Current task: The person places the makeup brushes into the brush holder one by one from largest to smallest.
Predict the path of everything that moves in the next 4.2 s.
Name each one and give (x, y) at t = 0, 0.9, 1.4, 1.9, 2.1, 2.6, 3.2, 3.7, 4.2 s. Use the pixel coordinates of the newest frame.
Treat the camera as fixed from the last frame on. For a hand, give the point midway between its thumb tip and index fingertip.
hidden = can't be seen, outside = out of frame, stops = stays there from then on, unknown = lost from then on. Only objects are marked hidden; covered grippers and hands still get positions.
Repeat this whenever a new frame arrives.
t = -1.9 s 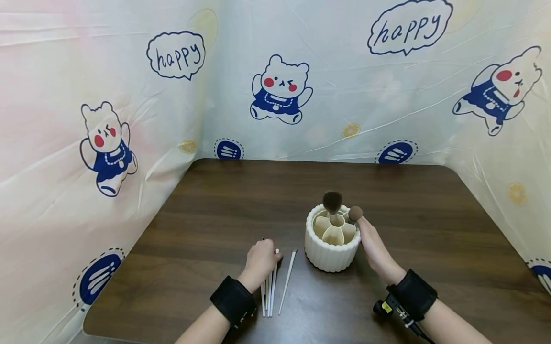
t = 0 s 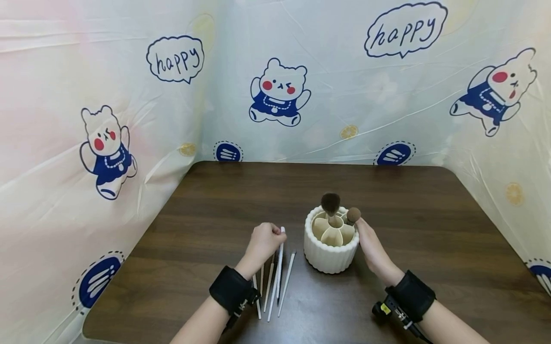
lavender makeup brush: (280, 262) (292, 202) (305, 202) (313, 215) stops
left hand: (273, 240) (275, 185) (288, 188) (302, 205) (305, 210) (306, 213) (300, 217) (291, 235) (286, 257)

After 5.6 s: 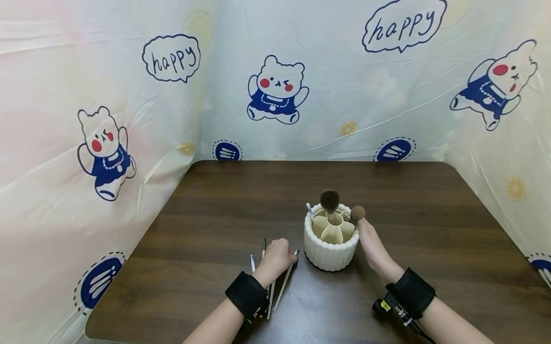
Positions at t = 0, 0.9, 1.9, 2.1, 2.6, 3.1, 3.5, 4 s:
white makeup brush with brown bristles: (287, 278) (281, 221) (296, 196) (301, 198) (310, 210) (313, 217) (312, 217) (313, 206)
left hand: (281, 258) (272, 203) (277, 182) (282, 185) (297, 200) (303, 209) (303, 212) (297, 216)

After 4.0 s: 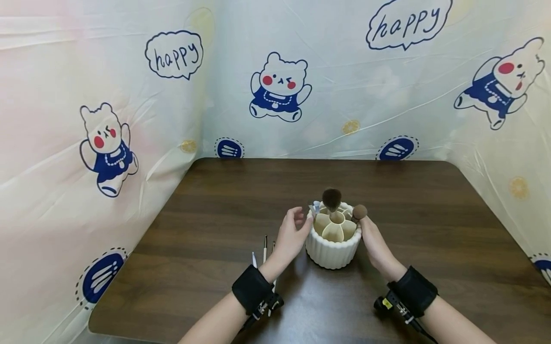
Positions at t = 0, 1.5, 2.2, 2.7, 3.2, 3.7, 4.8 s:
left hand: (299, 214) (301, 217) (301, 216) (287, 217) (269, 244) stops

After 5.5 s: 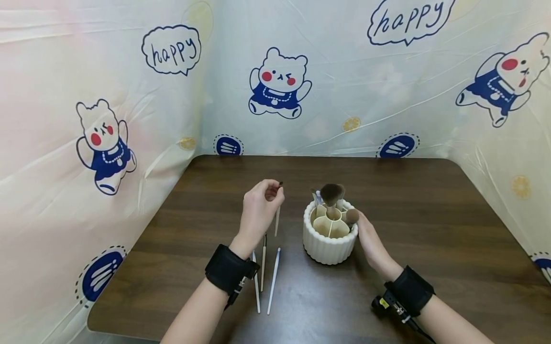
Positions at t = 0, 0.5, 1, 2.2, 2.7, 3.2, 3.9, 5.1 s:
beige makeup brush with dark bristles: (278, 209) (302, 199) (310, 210) (321, 215) stops
left hand: (273, 190) (283, 183) (297, 195) (311, 213) (299, 208) (272, 206) (271, 245) (267, 257)

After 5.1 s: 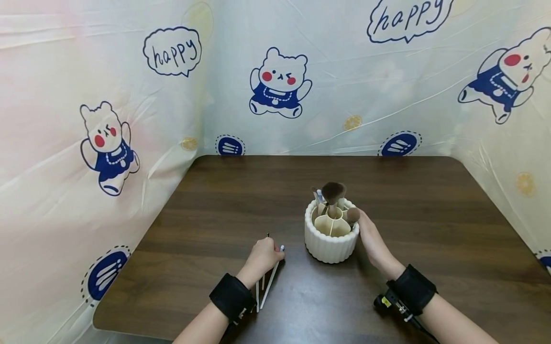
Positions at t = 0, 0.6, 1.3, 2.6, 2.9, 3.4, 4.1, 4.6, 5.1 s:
slim lavender makeup brush: (272, 277) (275, 244) (277, 191) (313, 211) (316, 212) (318, 213) (320, 208) stops
left hand: (268, 256) (267, 223) (258, 177) (305, 203) (310, 209) (313, 214) (301, 211) (298, 218) (297, 212)

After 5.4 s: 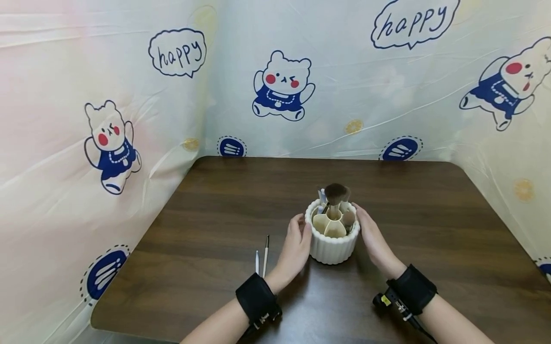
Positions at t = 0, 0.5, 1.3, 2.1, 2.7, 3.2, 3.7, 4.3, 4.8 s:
left hand: (299, 219) (300, 217) (301, 217) (303, 219) (302, 226) (300, 219) (291, 214) (265, 235) (259, 241)

